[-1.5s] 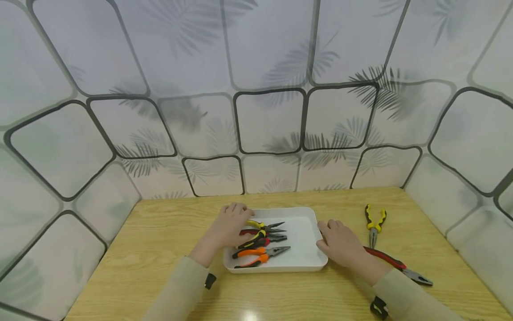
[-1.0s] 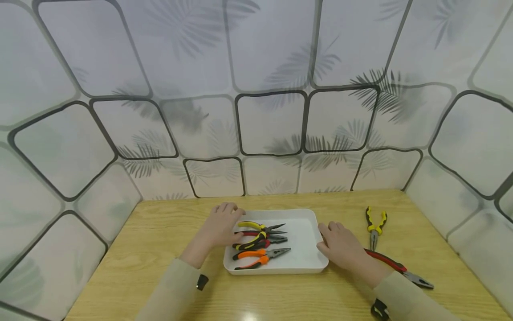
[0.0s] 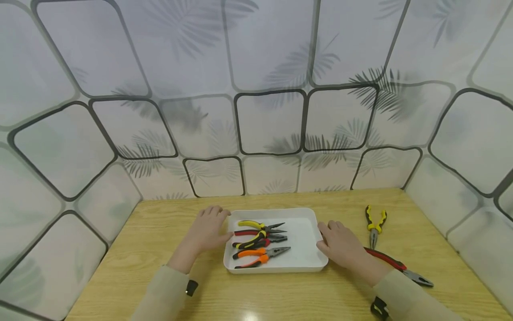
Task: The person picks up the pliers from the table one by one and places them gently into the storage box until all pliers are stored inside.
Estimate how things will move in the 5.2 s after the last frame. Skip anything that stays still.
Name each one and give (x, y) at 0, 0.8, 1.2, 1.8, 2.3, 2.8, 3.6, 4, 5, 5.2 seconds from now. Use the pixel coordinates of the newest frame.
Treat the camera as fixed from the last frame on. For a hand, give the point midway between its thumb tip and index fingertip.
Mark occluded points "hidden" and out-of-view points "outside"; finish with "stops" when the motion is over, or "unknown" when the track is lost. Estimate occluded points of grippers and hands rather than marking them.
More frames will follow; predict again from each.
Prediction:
left hand: (232, 224) (229, 230) stops
right hand: (322, 239) (322, 239) (321, 238) (322, 239) (321, 240) (321, 234) (333, 233) (341, 236) (359, 236) (361, 237)

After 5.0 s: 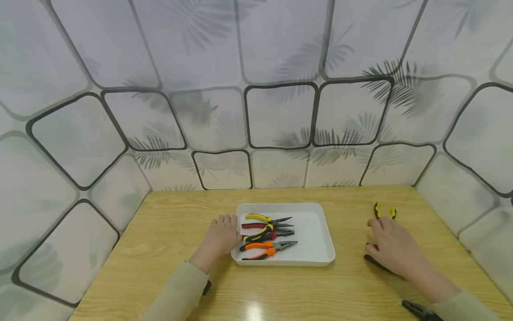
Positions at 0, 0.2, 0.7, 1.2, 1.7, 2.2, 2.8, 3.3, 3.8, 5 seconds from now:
red and black combination pliers: (393, 266) (393, 266) (393, 266) (393, 266) (393, 266) (393, 266) (396, 263) (394, 260) (394, 262) (390, 255)
right hand: (367, 233) (369, 235) (376, 238) (379, 246) (380, 250) (380, 254) (380, 258) (380, 258) (378, 260) (370, 252)

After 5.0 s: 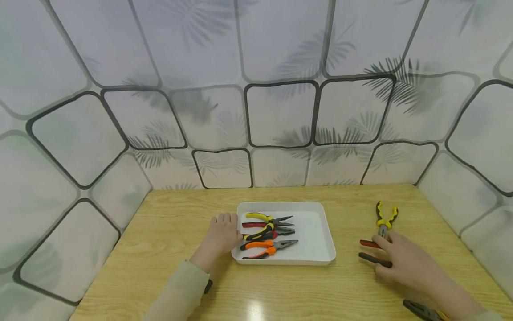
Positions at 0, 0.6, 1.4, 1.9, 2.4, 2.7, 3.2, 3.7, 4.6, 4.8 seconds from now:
red and black combination pliers: (391, 256) (390, 253) (379, 249) (369, 244) (367, 240) (365, 238) (357, 236) (344, 234) (326, 232) (324, 232)
right hand: (371, 252) (368, 249) (359, 249) (349, 245) (349, 242) (347, 239) (338, 238) (327, 235) (309, 234) (306, 236)

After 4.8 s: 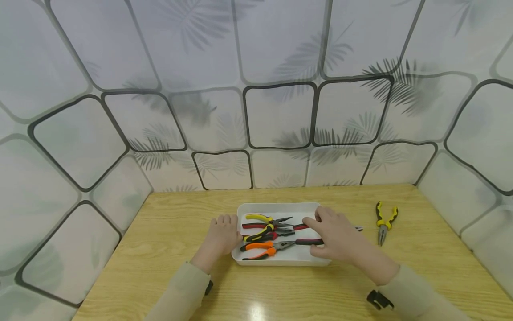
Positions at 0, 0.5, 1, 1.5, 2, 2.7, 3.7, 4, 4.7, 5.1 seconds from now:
red and black combination pliers: (323, 233) (315, 234) (309, 235) (303, 238) (301, 240) (298, 243) (297, 248) stops
right hand: (306, 236) (299, 237) (295, 240) (289, 241) (286, 243) (283, 245) (282, 242) (284, 242) (289, 243) (293, 243)

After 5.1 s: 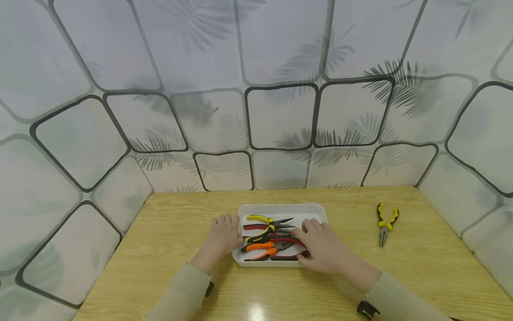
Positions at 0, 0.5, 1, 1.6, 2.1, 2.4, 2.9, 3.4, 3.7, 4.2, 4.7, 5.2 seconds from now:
right hand: (295, 244) (302, 245) (312, 244) (323, 244) (330, 246) (335, 247) (343, 248) (351, 249) (356, 252) (366, 253) (375, 257) (382, 264)

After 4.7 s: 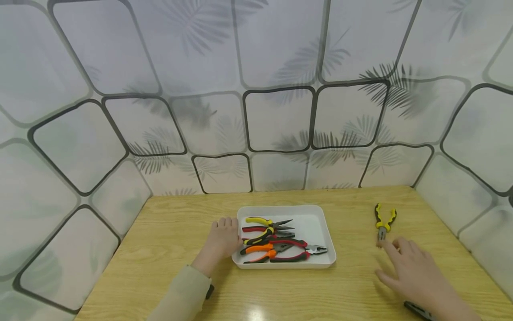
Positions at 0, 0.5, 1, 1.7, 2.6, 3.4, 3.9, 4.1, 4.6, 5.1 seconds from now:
right hand: (373, 257) (380, 264) (389, 267) (399, 276) (412, 293) unknown

